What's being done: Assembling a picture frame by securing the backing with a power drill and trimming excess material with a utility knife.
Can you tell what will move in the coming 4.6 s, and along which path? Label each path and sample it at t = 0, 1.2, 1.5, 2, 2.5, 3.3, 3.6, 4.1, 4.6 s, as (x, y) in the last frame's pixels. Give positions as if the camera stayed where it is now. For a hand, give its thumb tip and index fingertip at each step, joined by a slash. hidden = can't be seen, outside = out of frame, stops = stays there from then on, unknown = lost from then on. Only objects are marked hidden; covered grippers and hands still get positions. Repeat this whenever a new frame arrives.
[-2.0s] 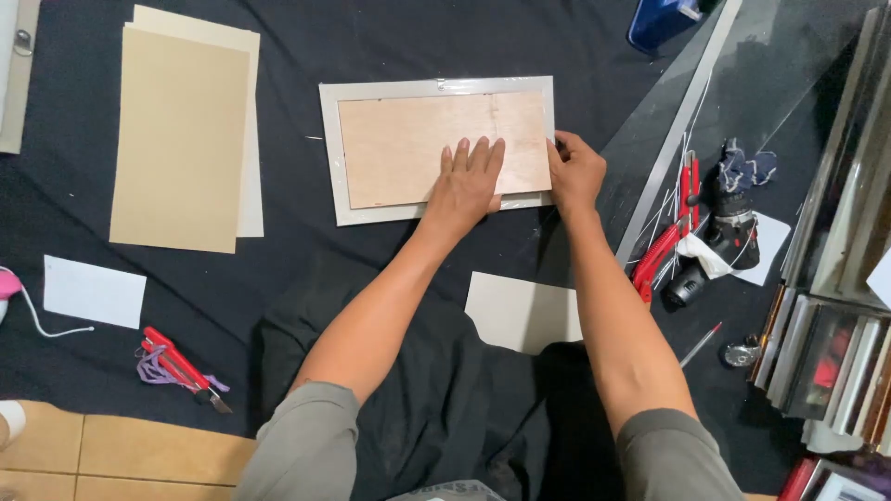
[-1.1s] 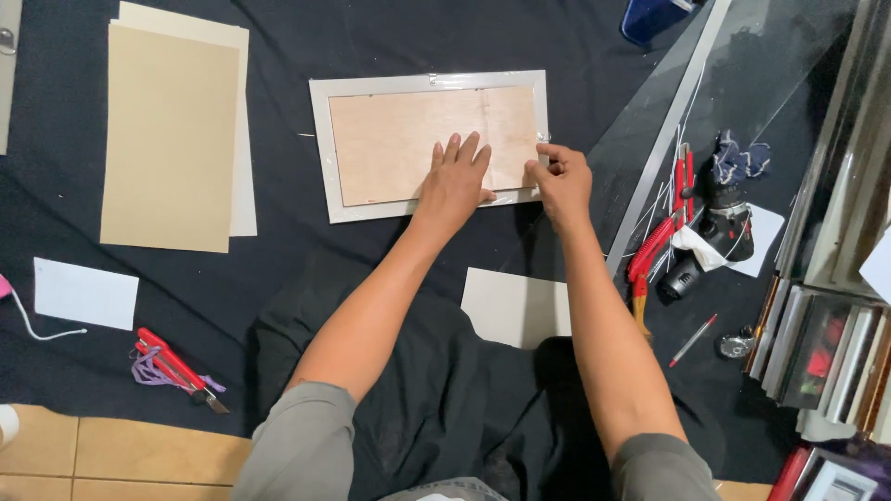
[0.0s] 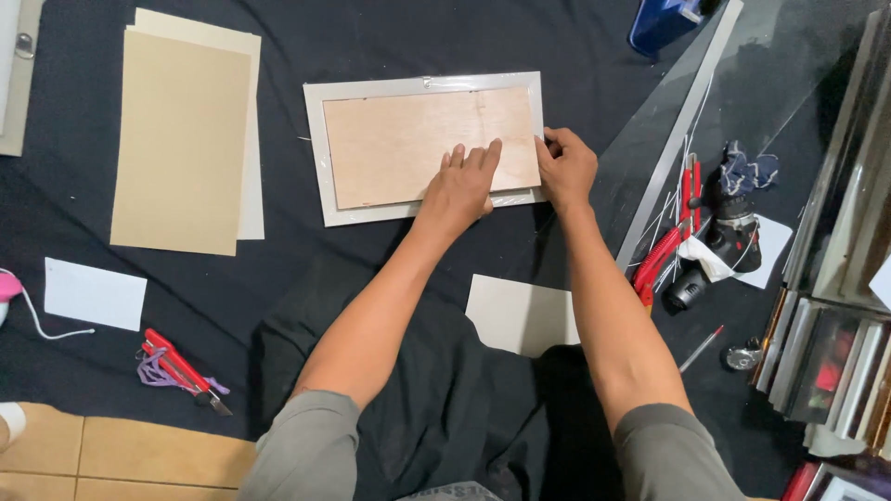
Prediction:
white picture frame with plywood backing: (425, 147) (427, 131) (441, 142) (440, 134) (440, 136) (440, 137) (444, 142) (436, 149) (448, 147)
left hand: (480, 195)/(495, 142) (356, 153)/(300, 129) (376, 187)/(330, 157) (387, 203)/(383, 116) (389, 209)/(396, 134) (392, 200)/(398, 135) (404, 184)/(398, 140) (375, 161)/(318, 112) (365, 132)/(326, 110)
right hand: (535, 139)/(545, 134) (492, 165)/(542, 135) (502, 164)/(544, 129) (458, 194)/(450, 213) (423, 194)/(414, 211) (437, 199)/(432, 216) (503, 181)/(518, 156) (482, 174)/(503, 155) (480, 182)/(514, 146)

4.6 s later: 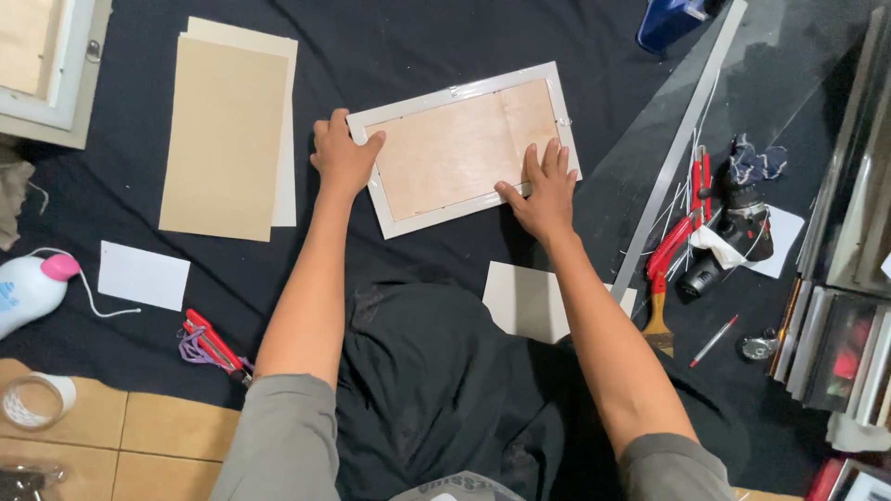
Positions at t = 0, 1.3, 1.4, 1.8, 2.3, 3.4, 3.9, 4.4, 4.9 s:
white picture frame with plywood backing: (464, 149) (502, 147) (500, 151) (518, 148) (515, 138) (489, 148) (483, 142) stops
red utility knife with curved handle: (670, 246) (670, 246) (670, 246) (670, 246) (670, 246) (659, 244) (554, 235) (514, 215) (509, 212)
left hand: (381, 135)/(343, 113) (450, 220)/(433, 250) (448, 224)/(428, 255) (451, 159)/(434, 167) (483, 163)/(467, 131) (471, 182)/(438, 111) (475, 187)/(424, 112) stops
right hand: (496, 184)/(530, 147) (559, 106)/(609, 86) (551, 119)/(604, 92) (620, 216)/(632, 201) (707, 248)/(709, 245) (661, 228)/(644, 248) (544, 236)/(545, 230) (505, 214)/(519, 215) (501, 210)/(514, 215)

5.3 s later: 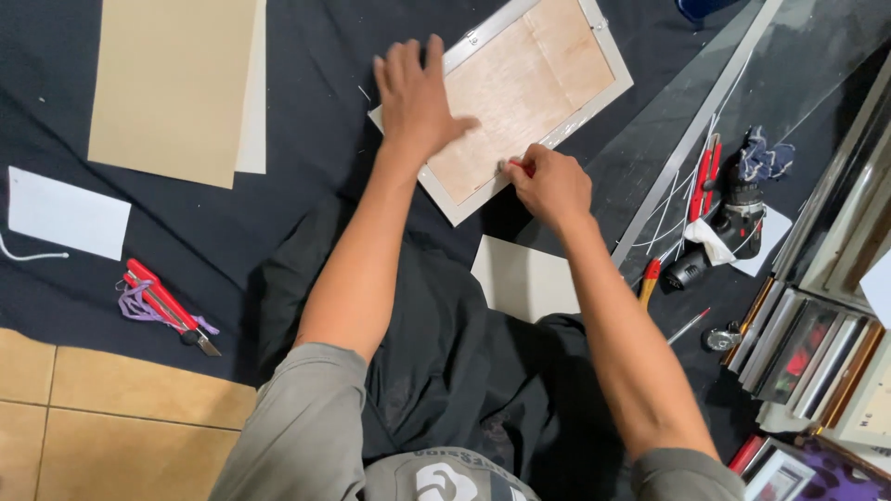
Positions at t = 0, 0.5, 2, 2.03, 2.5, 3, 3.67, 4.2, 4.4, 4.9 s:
white picture frame with plywood backing: (501, 100) (505, 94) (508, 90) (508, 90) (498, 107) (504, 124) stops
red utility knife with curved handle: (525, 170) (445, 177) (451, 127) (450, 127) (524, 114) (541, 84) (541, 87) (613, 98) (614, 98) (587, 85)
left hand: (470, 122)/(431, 40) (402, 118)/(381, 81) (430, 105)/(393, 77) (430, 106)/(393, 77) (483, 119)/(460, 61) (520, 185)/(504, 124) (509, 184)/(503, 125) stops
right hand: (510, 165)/(526, 177) (435, 173)/(452, 184) (444, 89)/(447, 108) (444, 90)/(447, 108) (514, 77)/(536, 76) (526, 71)/(536, 59) (528, 80)/(535, 61) (616, 68)/(603, 76) (613, 66)/(605, 75) (586, 83)/(600, 73)

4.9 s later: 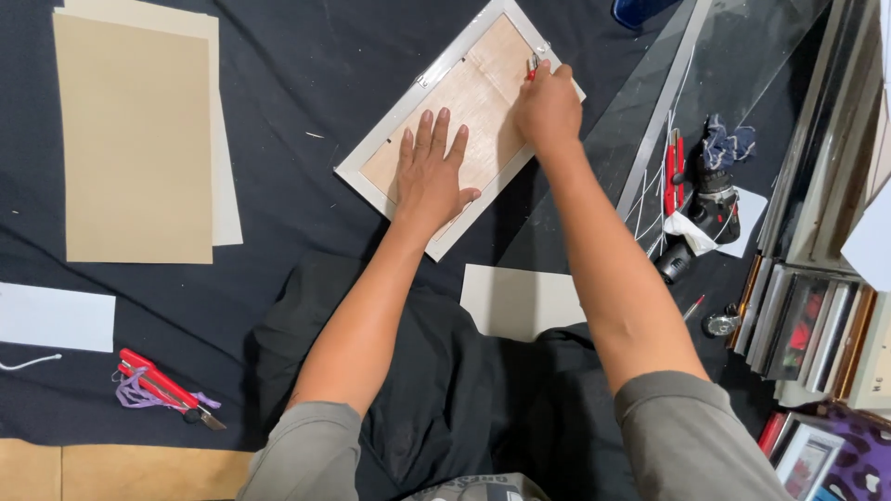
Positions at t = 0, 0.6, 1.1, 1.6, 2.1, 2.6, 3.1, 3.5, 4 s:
white picture frame with plywood backing: (461, 128) (457, 133) (456, 130) (457, 131) (475, 140) (491, 146) stops
red utility knife with curved handle: (533, 84) (538, 178) (519, 176) (509, 161) (566, 239) (587, 223) stops
left hand: (477, 189)/(460, 128) (452, 148)/(433, 93) (457, 173)/(449, 124) (457, 172)/(449, 121) (445, 145)/(414, 100) (445, 134)/(426, 125) (437, 133)/(421, 124) stops
right hand: (532, 82)/(544, 71) (548, 145)/(533, 149) (532, 142)/(511, 163) (512, 141)/(524, 143) (551, 222)/(562, 205) (574, 220)/(591, 202) (553, 138)/(545, 152) (555, 135)/(551, 149) (549, 143)/(542, 151)

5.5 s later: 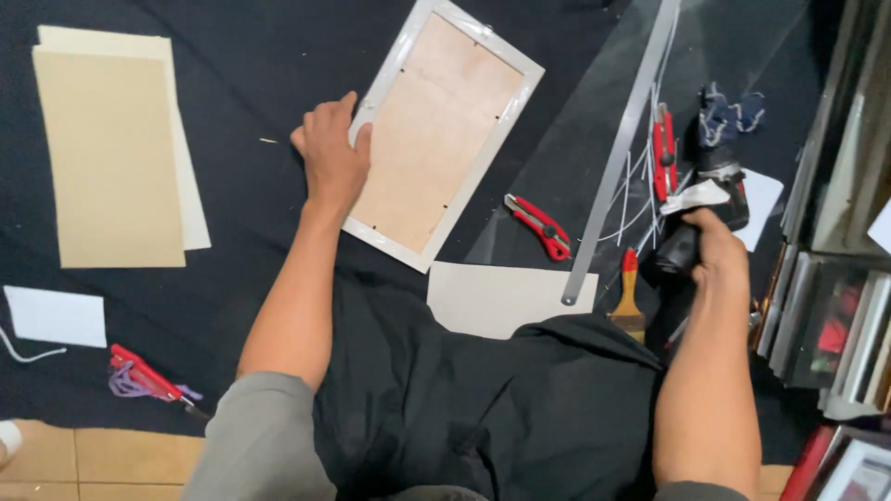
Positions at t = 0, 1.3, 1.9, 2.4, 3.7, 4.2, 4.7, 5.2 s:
white picture frame with plywood backing: (427, 135) (397, 135) (392, 130) (398, 129) stops
black cordless drill: (713, 206) (420, 139) (362, 98) (352, 93) (344, 49) (333, 49) (339, 57) (345, 54)
left hand: (366, 129)/(351, 96) (337, 114)/(336, 128) (334, 108)/(338, 121) (339, 105)/(342, 118) (339, 107)/(340, 110) (335, 108)/(339, 114) (337, 105)/(341, 109) (337, 102)/(340, 107)
right hand: (695, 216)/(695, 218) (432, 170)/(442, 188) (378, 128)/(394, 132) (365, 130)/(387, 131) (394, 84)/(404, 40) (380, 87)/(395, 62) (382, 97)/(397, 80) (384, 96)/(398, 74)

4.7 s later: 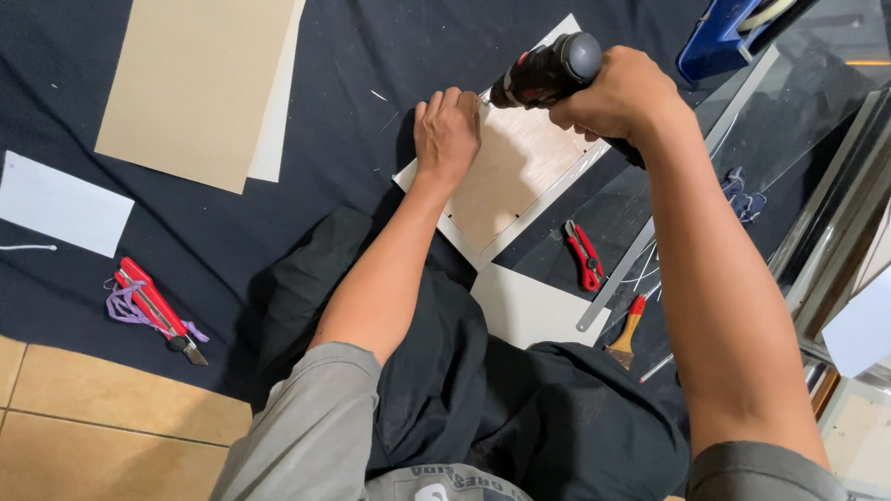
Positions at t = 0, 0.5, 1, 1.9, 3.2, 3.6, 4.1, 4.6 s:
black cordless drill: (555, 77) (556, 76) (547, 69) (587, 149) (635, 188) stops
small metal frame hanger: (484, 104) (484, 104) (484, 104) (484, 104) (485, 96) (487, 103) (634, 38) (619, 4)
left hand: (472, 104)/(471, 108) (473, 101)/(470, 106) (473, 100)/(471, 106) (473, 104)/(469, 112) (478, 101)/(465, 112) (477, 103)/(468, 112) (484, 121)/(480, 105) (478, 127)/(465, 110)
right hand: (566, 124)/(575, 115) (564, 123)/(574, 110) (560, 117)/(575, 111) (583, 197)/(593, 166) (480, 106)/(488, 100) (490, 108)/(495, 109) (639, 43)/(632, 46) (577, 56)/(606, 48)

